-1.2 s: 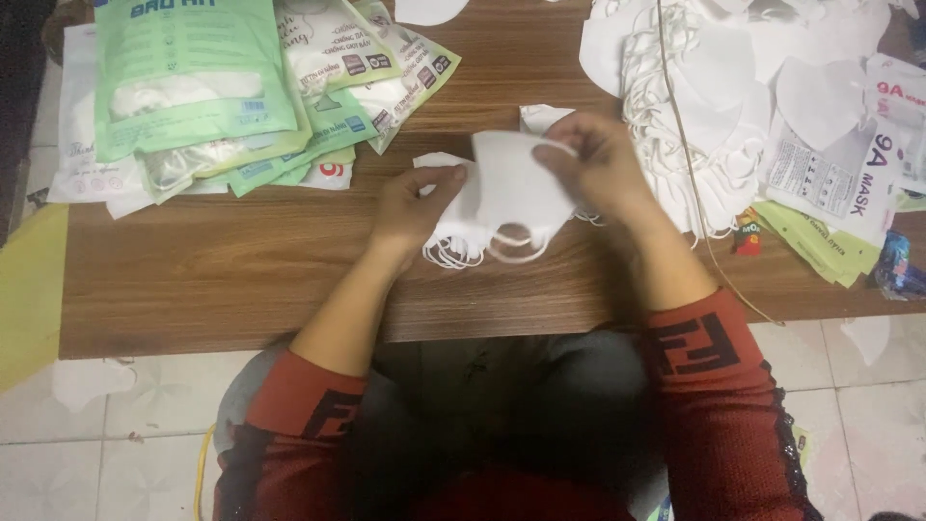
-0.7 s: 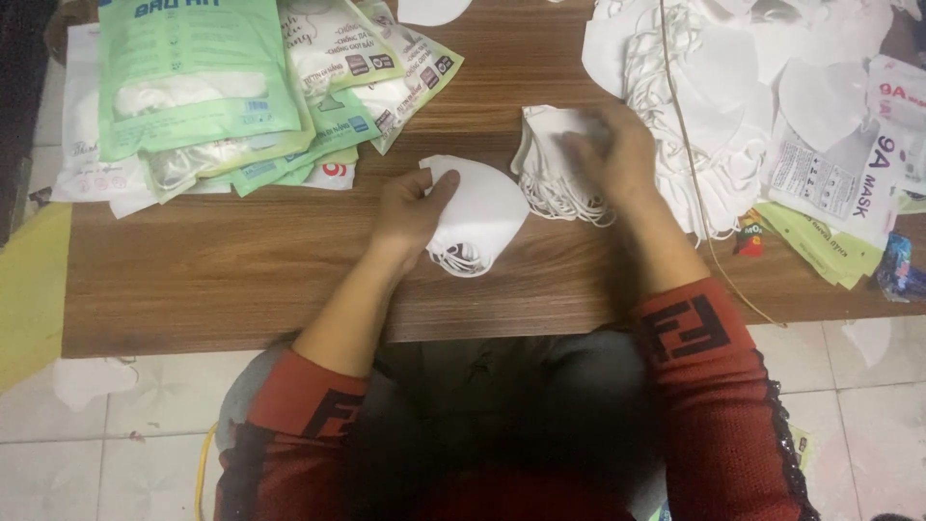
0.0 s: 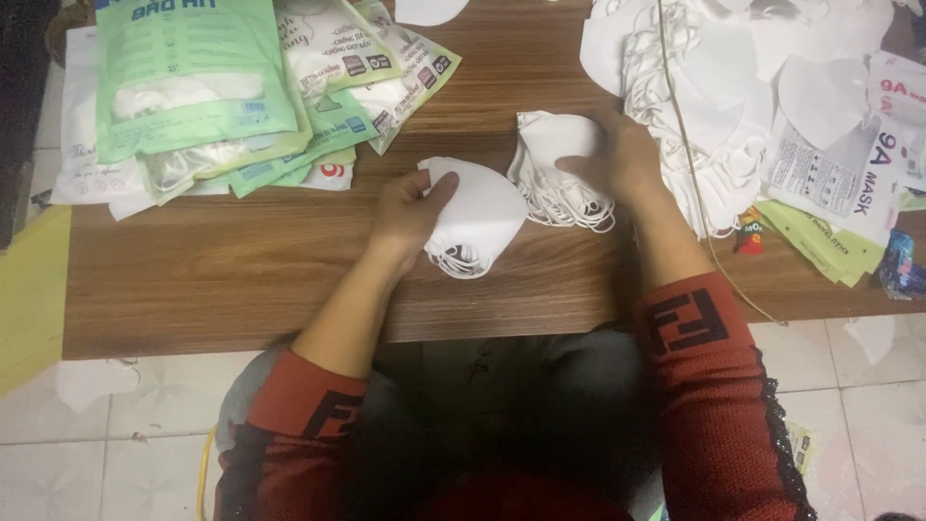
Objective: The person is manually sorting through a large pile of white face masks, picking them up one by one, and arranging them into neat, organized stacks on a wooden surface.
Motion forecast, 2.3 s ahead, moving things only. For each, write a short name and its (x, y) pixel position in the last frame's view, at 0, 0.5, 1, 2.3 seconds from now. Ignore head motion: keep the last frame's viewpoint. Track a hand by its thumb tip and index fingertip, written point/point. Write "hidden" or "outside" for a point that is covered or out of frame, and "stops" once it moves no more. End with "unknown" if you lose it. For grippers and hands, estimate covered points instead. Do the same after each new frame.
right hand: (561, 162)/(590, 118) (563, 163)/(580, 116) (568, 161)/(588, 118) (565, 177)/(575, 141)

